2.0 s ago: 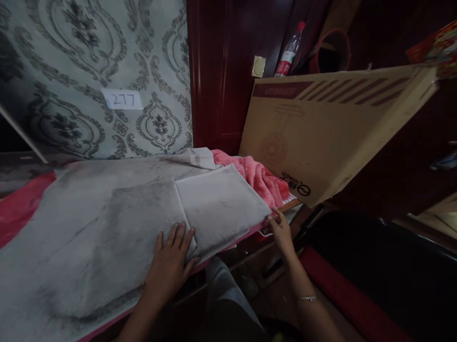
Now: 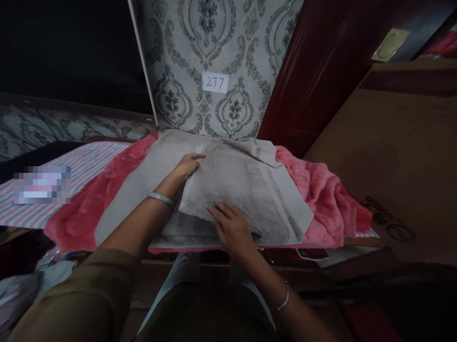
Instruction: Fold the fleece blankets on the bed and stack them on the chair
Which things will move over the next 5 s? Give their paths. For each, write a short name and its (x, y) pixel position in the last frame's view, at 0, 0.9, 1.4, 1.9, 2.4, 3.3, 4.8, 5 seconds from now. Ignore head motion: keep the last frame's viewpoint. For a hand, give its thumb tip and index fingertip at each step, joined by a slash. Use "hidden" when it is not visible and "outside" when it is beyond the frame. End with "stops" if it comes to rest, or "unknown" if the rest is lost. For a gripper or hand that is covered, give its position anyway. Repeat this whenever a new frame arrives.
small grey fleece blanket: (221, 188) (217, 197) (214, 194) (214, 196) (212, 198) (217, 197) (214, 200) (214, 201)
left hand: (200, 170)/(204, 160) (198, 168)/(195, 167) (192, 168)/(197, 159) (210, 170)/(212, 157) (207, 192)/(207, 177) (204, 243)/(213, 220) (203, 236)/(216, 224) (205, 239)/(215, 226)
right hand: (215, 222)/(205, 210) (209, 231)/(198, 221) (208, 229)/(195, 220) (220, 200)/(219, 184) unknown

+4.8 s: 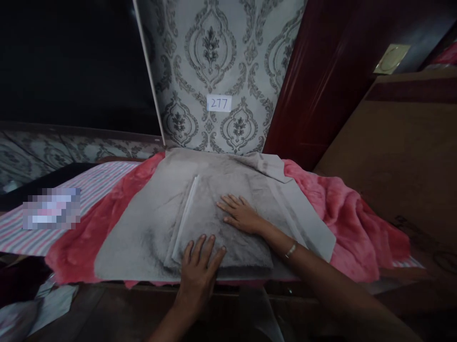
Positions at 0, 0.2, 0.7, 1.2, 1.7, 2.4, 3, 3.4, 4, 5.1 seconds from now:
small grey fleece blanket: (221, 220) (222, 222) (220, 225) (215, 222) (218, 216) (218, 222) (218, 224) (223, 230) (215, 231) (209, 225)
left hand: (209, 264)/(224, 250) (213, 267)/(224, 252) (214, 266)/(220, 257) (218, 264)/(214, 236) (214, 253)/(214, 237) (251, 279)/(259, 247) (244, 280)/(258, 252) (218, 263)/(218, 240) (164, 250)/(177, 246) (213, 186)/(213, 180)
right hand: (222, 219)/(216, 204) (218, 203)/(212, 193) (217, 185)/(215, 179) (195, 206)/(188, 199) (197, 184)/(196, 180) (229, 208)/(223, 195) (228, 184)/(226, 179) (215, 217)/(206, 205) (193, 270)/(176, 252) (190, 254)/(178, 237)

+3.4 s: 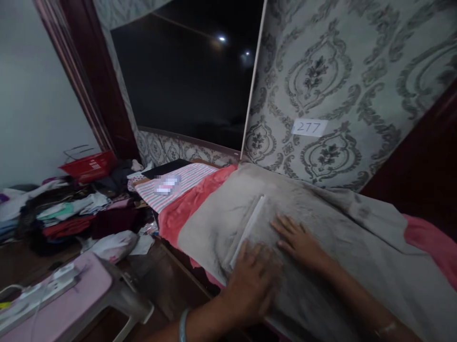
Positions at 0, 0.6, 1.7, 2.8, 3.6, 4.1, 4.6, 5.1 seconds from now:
small grey fleece blanket: (287, 261) (282, 259) (270, 247) (280, 250) (282, 253) (279, 248) (278, 243) (281, 252)
left hand: (277, 295)/(282, 270) (232, 248)/(240, 251) (281, 207)/(282, 200) (306, 224)/(306, 212) (338, 250)/(346, 238) (319, 222)/(319, 210) (275, 202)/(274, 193) (294, 235)/(286, 215)
right hand: (277, 241)/(270, 224) (247, 282)/(236, 254) (250, 265)/(241, 242) (266, 285)/(258, 253) (286, 290)/(282, 254) (287, 289)/(282, 256) (292, 281)/(285, 254) (302, 236)/(300, 223)

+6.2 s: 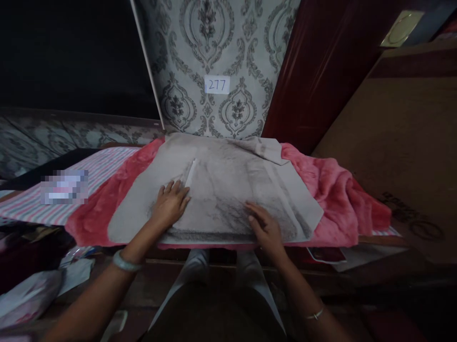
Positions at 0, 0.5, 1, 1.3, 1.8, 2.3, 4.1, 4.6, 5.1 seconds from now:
small grey fleece blanket: (218, 198) (218, 197) (218, 192) (218, 194) (221, 189) (217, 195) (330, 175) hidden hidden
left hand: (188, 198)/(188, 189) (216, 234)/(224, 217) (213, 229)/(217, 208) (188, 228)/(195, 212) (185, 208)/(191, 200) (172, 223)/(187, 208) unknown
right hand: (248, 217)/(241, 208) (255, 218)/(256, 204) (249, 199)/(246, 190) (253, 203)/(249, 196) (256, 224)/(260, 195) (253, 226)/(242, 204) unknown

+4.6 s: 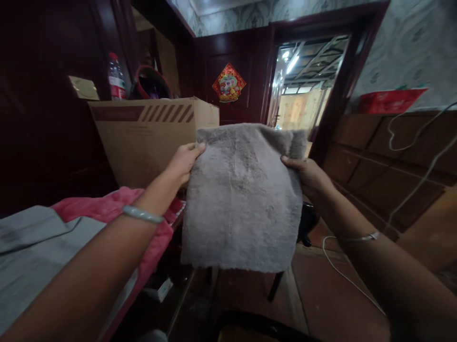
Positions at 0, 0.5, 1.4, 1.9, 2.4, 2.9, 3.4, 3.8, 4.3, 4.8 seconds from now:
small grey fleece blanket: (243, 199) (260, 213) (254, 218) (249, 222) stops
left hand: (208, 146)/(206, 148) (248, 203)/(247, 186) (203, 220)/(205, 196) outside outside outside outside outside outside outside
right hand: (277, 161)/(276, 163) (282, 178)/(284, 185) (270, 212)/(265, 188) unknown

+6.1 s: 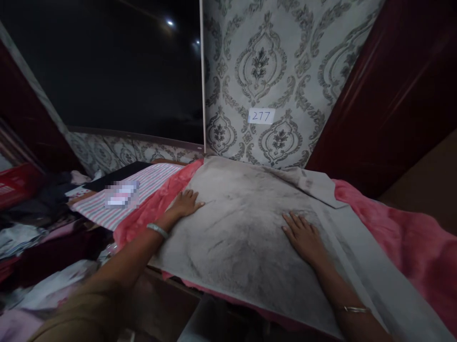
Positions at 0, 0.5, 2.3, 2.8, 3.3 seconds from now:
large grey fleece blanket: (253, 233) (253, 233) (248, 220) stops
left hand: (202, 204)/(198, 195) (173, 221)/(168, 210) (200, 163)/(199, 165) (201, 163)/(198, 165) (209, 164)/(201, 158)

